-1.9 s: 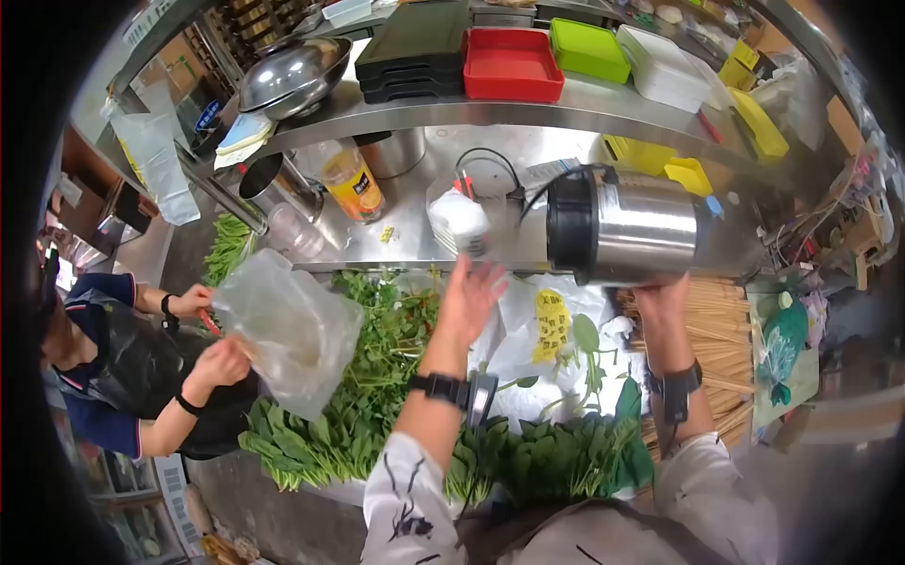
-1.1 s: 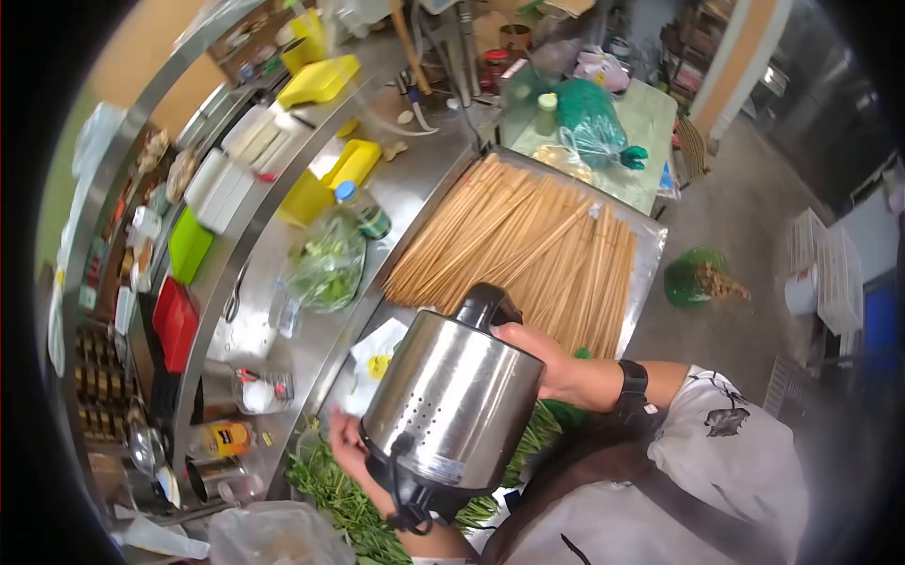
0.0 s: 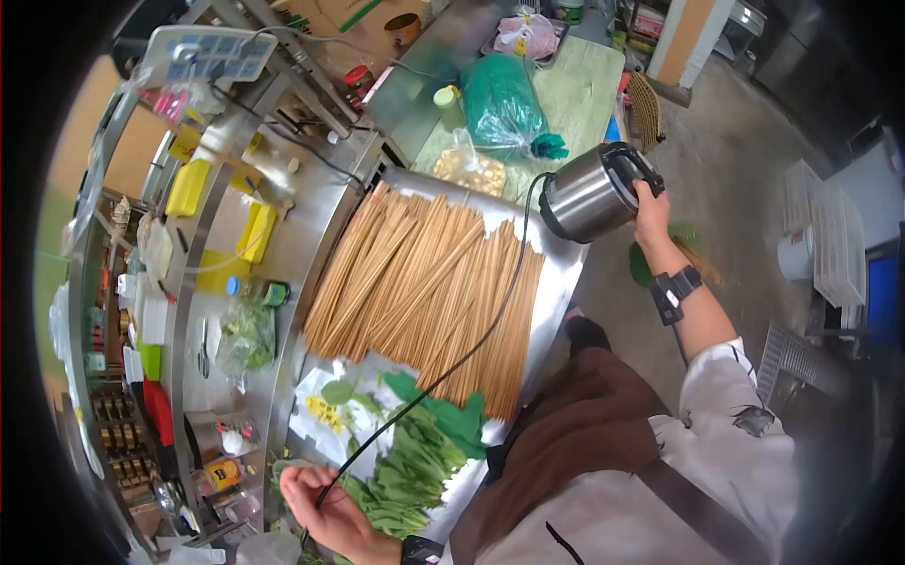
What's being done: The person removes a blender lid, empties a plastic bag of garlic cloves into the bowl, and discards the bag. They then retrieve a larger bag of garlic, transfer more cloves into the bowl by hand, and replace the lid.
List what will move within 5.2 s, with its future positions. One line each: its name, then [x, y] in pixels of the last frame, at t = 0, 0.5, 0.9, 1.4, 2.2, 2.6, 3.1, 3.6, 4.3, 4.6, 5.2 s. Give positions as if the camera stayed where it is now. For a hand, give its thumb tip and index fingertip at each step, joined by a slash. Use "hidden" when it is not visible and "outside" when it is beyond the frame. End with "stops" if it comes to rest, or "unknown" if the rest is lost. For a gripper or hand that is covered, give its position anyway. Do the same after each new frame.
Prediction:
steel and black blender motor unit with cord: [597, 194] [593, 98] [581, 89] stops
steel blender bowl with dark handles: [202, 435] [202, 435] [202, 435] [202, 435] [202, 435] [202, 435] [202, 435] [209, 442] [204, 407] [208, 394] [225, 415]
clear round blender lid: hidden hidden hidden hidden hidden hidden hidden hidden hidden [190, 402] [197, 422]
left hand: [290, 485]/[297, 471] [490, 180]/[489, 174] [520, 117]/[520, 115] [498, 168]/[509, 175] [348, 519]/[342, 515] outside outside outside [398, 563]/outside outside outside
right hand: [638, 180]/[641, 179] [613, 85]/[627, 88] [589, 79]/[602, 74] [587, 69]/[599, 67] [275, 350]/[268, 338] [217, 419]/[219, 401] [215, 441]/[216, 426] [193, 453]/[198, 451] [169, 399]/[169, 397] [180, 386]/[181, 384] [206, 404]/[208, 404]

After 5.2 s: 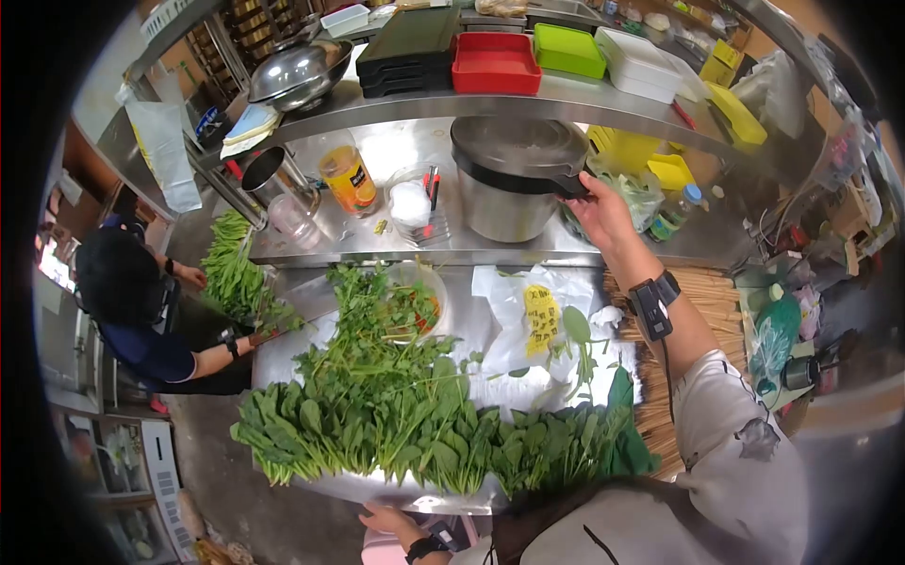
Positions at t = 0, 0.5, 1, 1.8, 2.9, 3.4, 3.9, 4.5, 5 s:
steel blender bowl with dark handles: [512, 186] [600, 280] [720, 435] [769, 477] [777, 415] [785, 388] [776, 390] [785, 387] [777, 389]
clear round blender lid: [519, 145] [570, 258] [687, 426] [743, 467] [756, 418] [764, 392] [762, 391] [805, 347] [806, 364]
white blender blade assembly: hidden [613, 276] [732, 437] [775, 479] [782, 416] [789, 387] [780, 387] [788, 384] [780, 385]
left hand: [362, 503]/[360, 513] [418, 505]/[393, 488] [701, 478]/[683, 462] [764, 490]/[756, 476] [779, 428]/[769, 421] [780, 401]/[766, 396] [785, 403]/[769, 407] [793, 398]/[783, 395] [785, 390]/[777, 383]
right hand: [585, 174]/[573, 174] [691, 315]/[681, 315] [760, 463]/[753, 458] [776, 517]/[772, 514] [789, 440]/[787, 441] [807, 402]/[806, 398] [793, 383]/[795, 363] [837, 355]/[839, 344] [821, 363]/[823, 361]

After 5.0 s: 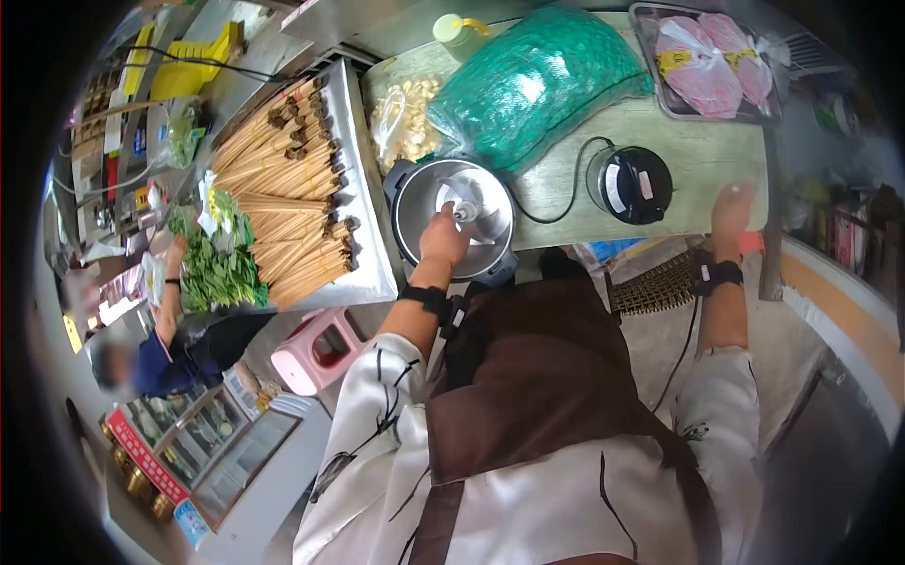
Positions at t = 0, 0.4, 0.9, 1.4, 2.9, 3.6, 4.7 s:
clear round blender lid: [721, 177] [709, 162] [693, 170] stops
white blender blade assembly: [464, 212] [459, 211] [362, 255] [409, 239] [459, 212] stops
clear plastic garlic bag: [404, 120] [404, 120] [404, 120] [404, 120] [412, 123] [357, 107] [501, 93]
left hand: [470, 223]/[452, 208] [453, 214]/[446, 217] [325, 288]/[334, 281] [390, 258]/[389, 252] [384, 120]/[379, 114] [314, 79]/[308, 39] [475, 99]/[464, 69]
right hand: [727, 186]/[739, 185] [685, 187]/[699, 172] [709, 226]/[718, 220] [710, 238]/[710, 242] [630, 249]/[633, 239] [518, 131]/[520, 116] [498, 101]/[501, 95]

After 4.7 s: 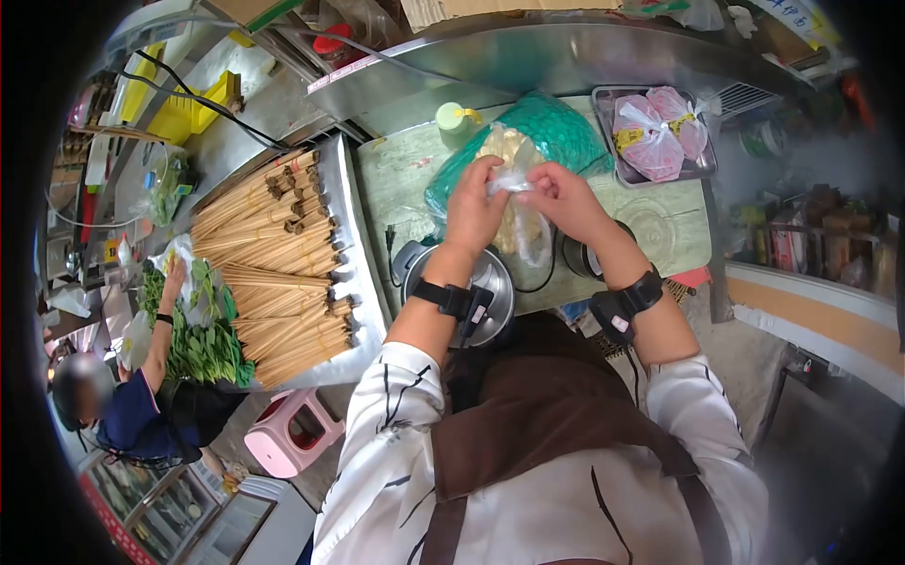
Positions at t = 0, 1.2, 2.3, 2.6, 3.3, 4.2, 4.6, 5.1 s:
clear plastic garlic bag: [515, 184] [521, 165] [495, 177] [487, 182] [501, 272] [458, 416] [448, 410] [434, 397]
left hand: [506, 192]/[501, 166] [469, 192]/[457, 174] [446, 209]/[439, 206] [448, 206]/[443, 197] [457, 271]/[470, 260] [426, 417]/[436, 401] [425, 425]/[432, 409] [407, 421]/[420, 405]
right hand: [529, 195]/[530, 190] [521, 189]/[527, 184] [525, 171]/[522, 151] [508, 196]/[505, 195] [528, 284]/[477, 282] [388, 555]/[387, 550] [416, 438]/[412, 439] [407, 422]/[403, 425]

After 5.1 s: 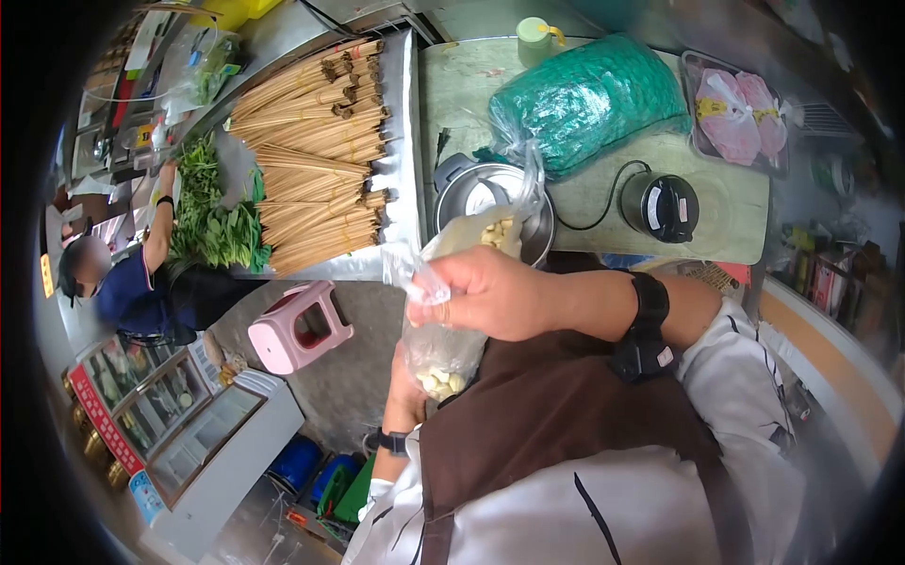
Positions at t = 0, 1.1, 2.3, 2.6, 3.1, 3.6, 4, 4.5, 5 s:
clear plastic garlic bag: [460, 297] [467, 292] [466, 248] [462, 236] [461, 255] [428, 272] [430, 256] [421, 243] [408, 252]
left hand: [417, 328]/[435, 315] [403, 324]/[421, 327] [438, 260]/[408, 225] [425, 249]/[425, 244] [412, 290]/[415, 288] [371, 320]/[375, 314] [336, 316]/[338, 308] [305, 301]/[309, 287] [281, 288]/[286, 270]
right hand: [419, 318]/[413, 321] [531, 206]/[530, 204] [488, 266]/[451, 245] [480, 238]/[442, 189] [496, 246]/[457, 216] [477, 237]/[456, 231] [497, 182]/[473, 176] [532, 101]/[488, 91] [499, 127]/[465, 115]

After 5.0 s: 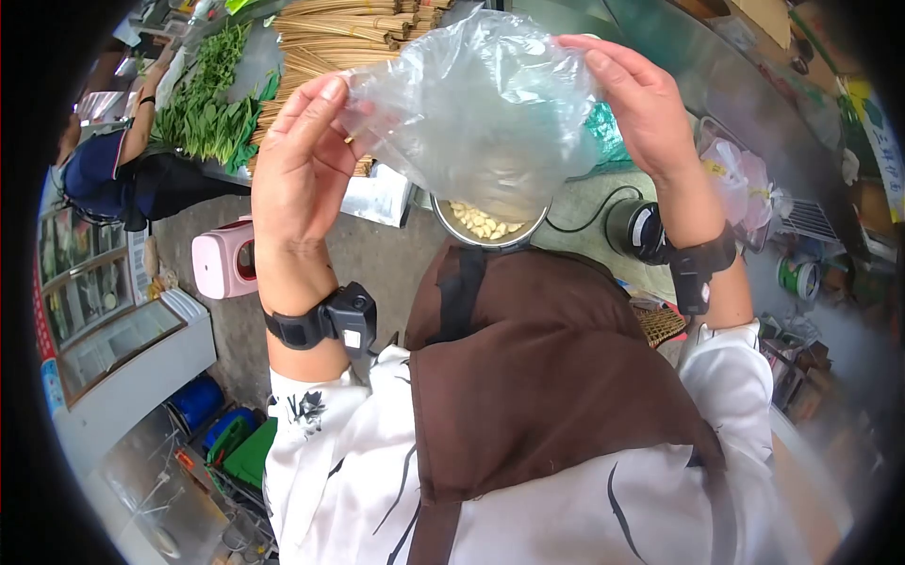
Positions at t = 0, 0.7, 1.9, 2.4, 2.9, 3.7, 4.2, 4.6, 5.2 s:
clear plastic garlic bag: [481, 113] [514, 79] [491, 100] [317, 252] [330, 264] [338, 290] [343, 288] [343, 277] [336, 278]
single peeled garlic clove: hidden hidden hidden hidden hidden hidden hidden [491, 136] [494, 100]
left hand: [329, 93]/[344, 80] outside outside [262, 225]/[269, 222] [293, 241]/[297, 239] [304, 268]/[307, 264] [312, 265]/[312, 260] [311, 253]/[312, 248] [307, 251]/[308, 246]
right hand: [603, 54]/[572, 40] outside outside [503, 176]/[500, 171] [523, 192]/[525, 187] [531, 190]/[530, 185] [517, 180]/[517, 177] [494, 130]/[484, 134] [498, 99]/[490, 98]

